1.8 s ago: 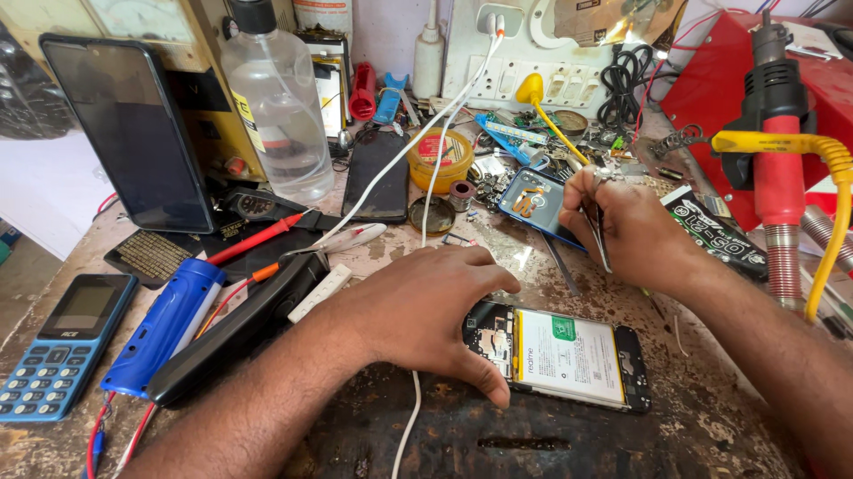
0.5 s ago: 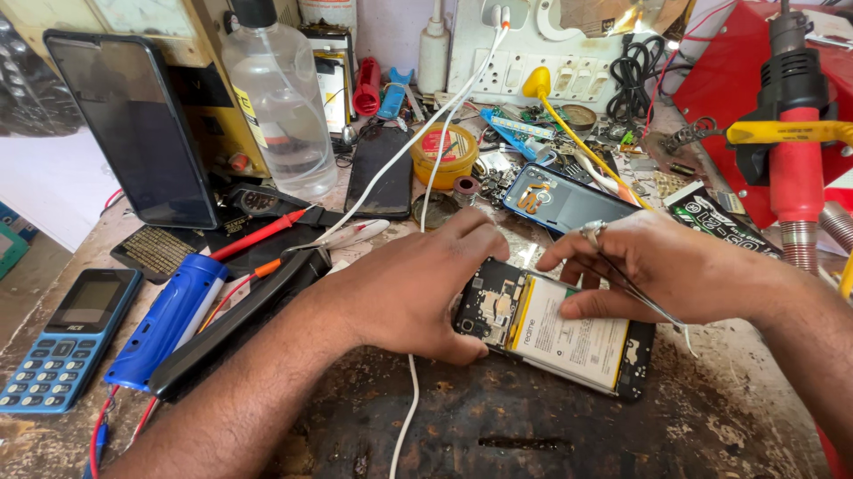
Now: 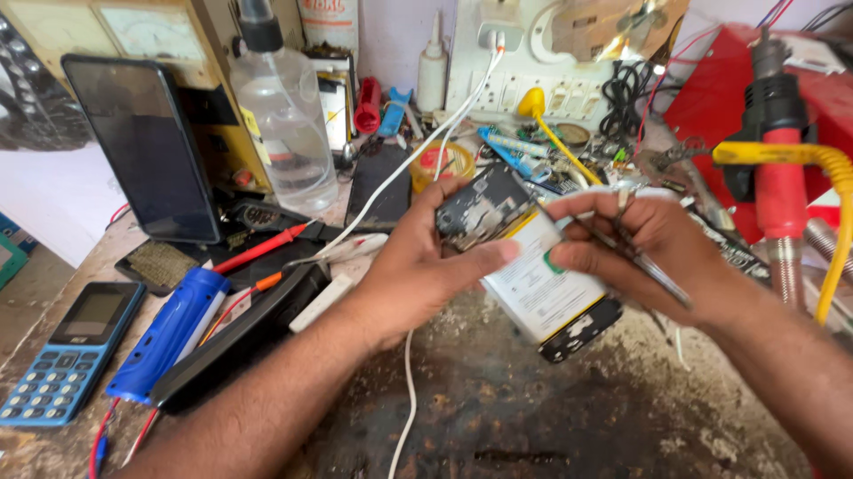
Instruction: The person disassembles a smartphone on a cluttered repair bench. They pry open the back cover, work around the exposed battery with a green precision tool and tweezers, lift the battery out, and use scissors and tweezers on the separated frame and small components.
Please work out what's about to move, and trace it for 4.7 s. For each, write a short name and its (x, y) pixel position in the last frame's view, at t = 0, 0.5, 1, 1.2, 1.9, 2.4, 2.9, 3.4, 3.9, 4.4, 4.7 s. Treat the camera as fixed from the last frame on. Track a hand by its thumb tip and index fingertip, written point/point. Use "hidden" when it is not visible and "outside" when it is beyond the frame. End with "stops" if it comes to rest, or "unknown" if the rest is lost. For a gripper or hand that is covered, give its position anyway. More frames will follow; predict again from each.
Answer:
opened smartphone with exposed battery: (528, 263) (500, 221) (513, 226) (507, 221) (492, 218) (468, 222) (548, 352) (516, 352) (519, 354) (520, 355) (514, 348)
metal tweezers: (640, 261) (643, 258) (642, 280) (637, 271) (574, 284) (583, 290) (594, 297) stops
blue phone back cover: (558, 223) (558, 223) (558, 223) (558, 223) (558, 223) (558, 223) (558, 223) (558, 223) (571, 204) (558, 199) (558, 199)
left hand: (509, 251)/(471, 181) (498, 262)/(501, 208) (498, 266)/(508, 223) (493, 256)/(506, 213) (482, 237)/(489, 205) (474, 216)/(465, 196) (448, 191)/(448, 246) (485, 437)/(510, 314) (504, 412)/(517, 322) (507, 415)/(524, 323) (498, 420)/(526, 345)
right hand: (557, 263)/(544, 225) (565, 254)/(553, 206) (561, 274)/(548, 229) (566, 256)/(549, 215) (561, 315)/(583, 289) (527, 293)/(547, 223) (609, 424)/(540, 324) (552, 328)/(542, 262) (591, 254)/(604, 205) (623, 195)/(634, 184) (642, 282)/(653, 270)

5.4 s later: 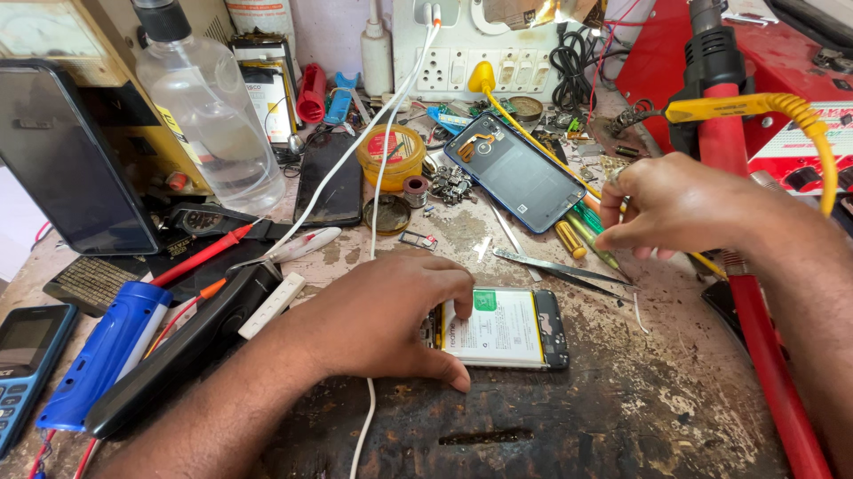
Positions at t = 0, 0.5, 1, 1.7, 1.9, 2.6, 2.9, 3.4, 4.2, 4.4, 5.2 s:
opened smartphone with exposed battery: (480, 327) (480, 327) (480, 327) (480, 327) (480, 327) (464, 331) (465, 332) (456, 335) (446, 338) (446, 339) (450, 323)
green precision screwdriver: (597, 247) (608, 224) (633, 205) (580, 201) (563, 211) (536, 226) (517, 240) (522, 223) (513, 238) (508, 241) (531, 231)
left hand: (462, 391)/(452, 320) (466, 329)/(461, 286) (477, 398)/(492, 283) (413, 393)/(411, 291) (464, 389)/(449, 262) (488, 399)/(480, 293) (490, 400)/(480, 296) (487, 290)/(484, 272) (483, 288)/(489, 278) (485, 288)/(490, 280) (427, 185)/(460, 152)
right hand: (609, 244)/(624, 240) (639, 240)/(630, 202) (690, 215)/(642, 185) (571, 239)/(604, 151) (563, 251)/(597, 168) (526, 262)/(560, 188) (504, 281)/(533, 206) (515, 252)/(541, 183) (509, 277)/(529, 209) (522, 258)/(519, 201) (545, 248)/(551, 188)

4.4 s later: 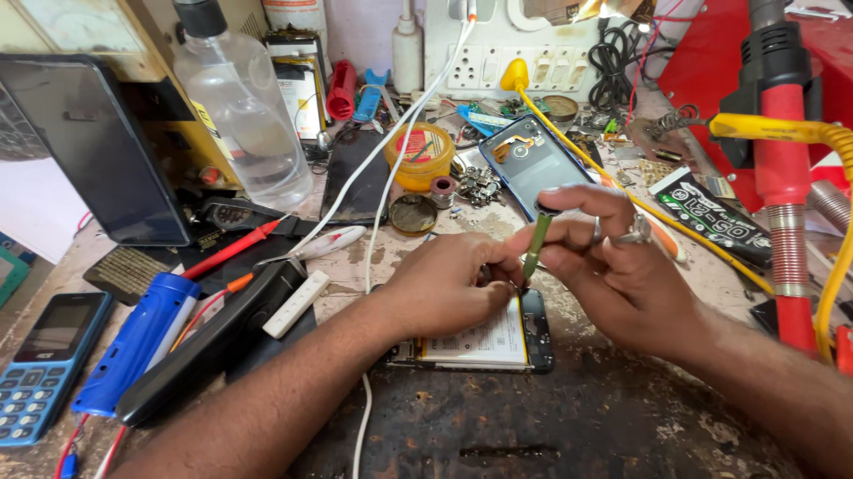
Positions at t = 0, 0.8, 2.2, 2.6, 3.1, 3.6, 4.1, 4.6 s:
opened smartphone with exposed battery: (467, 343) (471, 327) (471, 327) (471, 327) (468, 338) (475, 349) stops
green precision screwdriver: (536, 245) (561, 235) (562, 235) (574, 233) (552, 233) (571, 222) (567, 227) (578, 228)
left hand: (508, 292)/(515, 284) (453, 184)/(489, 152) (491, 207)/(502, 197) (499, 214)/(508, 203) (502, 289)/(516, 281) (526, 292)/(514, 289) (526, 288)/(509, 273) (515, 260)/(493, 250)
right hand: (549, 263)/(549, 204) (574, 254)/(584, 192) (568, 272)/(596, 186) (569, 260)/(604, 188) (549, 269)/(585, 195) (567, 247)/(601, 177) (560, 260)/(600, 190) (558, 263)/(614, 191)

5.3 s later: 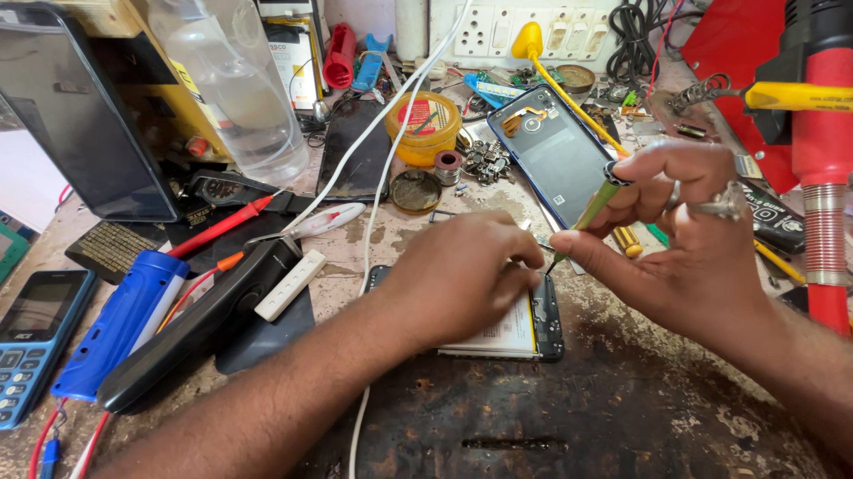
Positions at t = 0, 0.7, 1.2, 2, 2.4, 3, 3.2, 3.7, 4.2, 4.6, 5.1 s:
opened smartphone with exposed battery: (482, 339) (486, 339) (489, 339) (486, 334) (483, 333) (483, 336) (483, 335) (503, 347) (503, 347) (493, 343) (510, 314)
green precision screwdriver: (590, 210) (572, 227) (591, 209) (568, 214) (587, 204) (570, 214) (571, 206) (618, 167) (578, 216) (578, 230) (577, 250)
left hand: (532, 285)/(526, 273) (539, 291)/(541, 260) (538, 288)/(542, 256) (531, 289)/(531, 267) (531, 282)/(530, 268) (538, 278)/(526, 268) (537, 279)/(527, 270) (537, 270)/(533, 260) (506, 242)/(494, 236) (533, 323)/(528, 286) (533, 382)/(531, 282)
right hand: (567, 244)/(636, 168) (563, 264)/(611, 184) (580, 245)/(599, 209) (556, 260)/(581, 184) (568, 247)/(592, 176) (550, 253)/(590, 170) (559, 231)/(587, 151) (616, 186)/(654, 101) (580, 249)/(606, 162) (576, 273)/(617, 195) (570, 293)/(609, 220)

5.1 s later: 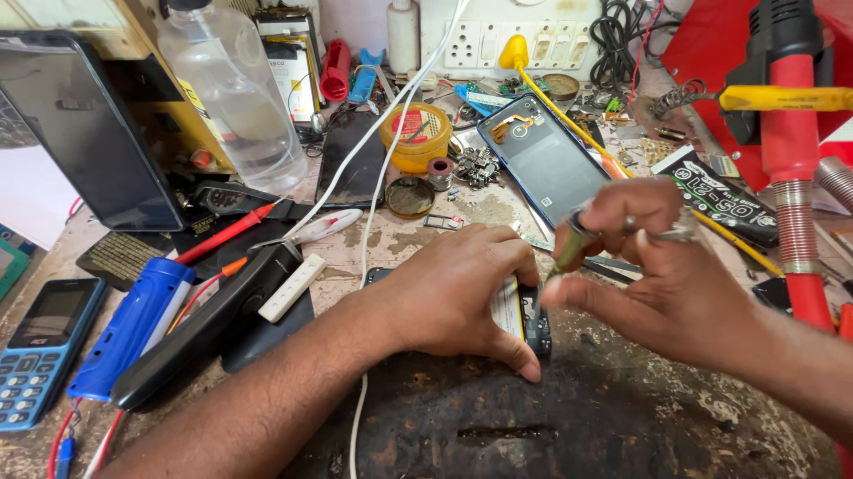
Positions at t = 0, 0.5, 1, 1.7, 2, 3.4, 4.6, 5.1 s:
opened smartphone with exposed battery: (507, 314) (473, 343) (470, 338) (492, 342) (494, 343) (376, 287) stops
green precision screwdriver: (568, 250) (569, 250) (573, 251) (560, 245) (559, 246) (639, 187) (576, 245) (579, 250)
left hand: (530, 379)/(526, 283) (532, 345)/(532, 299) (521, 304)/(538, 293) (532, 307)/(526, 292) (532, 307)/(523, 292) (528, 297)/(521, 284) (485, 233)/(483, 217) (522, 278)/(524, 269)
right hand: (563, 292)/(597, 220) (578, 284)/(605, 221) (580, 275)/(603, 220) (567, 278)/(593, 205) (565, 292)/(592, 214) (638, 202)/(693, 118) (578, 275)/(615, 201) (586, 282)/(618, 210)

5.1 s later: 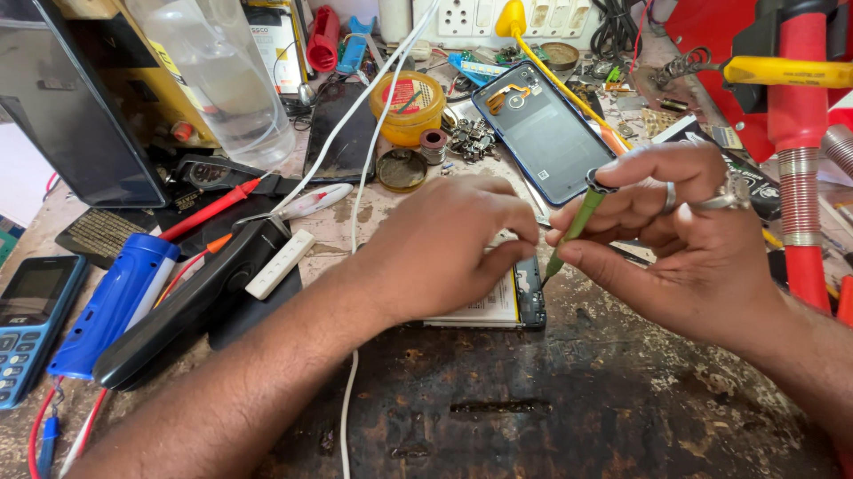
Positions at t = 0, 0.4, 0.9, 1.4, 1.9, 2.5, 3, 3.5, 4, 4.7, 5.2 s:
opened smartphone with exposed battery: (477, 309) (483, 314) (496, 280) (491, 272) (485, 270) (501, 299) (386, 254) (386, 254) (386, 254) (492, 278) (494, 279)
green precision screwdriver: (576, 226) (565, 250) (582, 220) (577, 227) (564, 222) (588, 208) (620, 163) (635, 145) (595, 176) (572, 223) (587, 234)
left hand: (517, 255)/(520, 247) (527, 292)/(540, 265) (514, 344)/(525, 254) (514, 333)/(534, 276) (518, 310)/(530, 276) (513, 282)/(527, 278) (554, 282)/(530, 278) (520, 259)/(513, 252) (472, 205)/(464, 201) (506, 331)/(508, 272) (507, 331)/(508, 269)
right hand: (582, 259)/(617, 184) (565, 283)/(592, 211) (576, 241)/(610, 174) (573, 256)/(611, 191) (563, 260)/(601, 180) (589, 237)/(636, 154) (613, 203)/(685, 104) (625, 174)/(701, 80) (590, 205)/(640, 120) (576, 257)/(610, 171) (571, 281)/(621, 199)

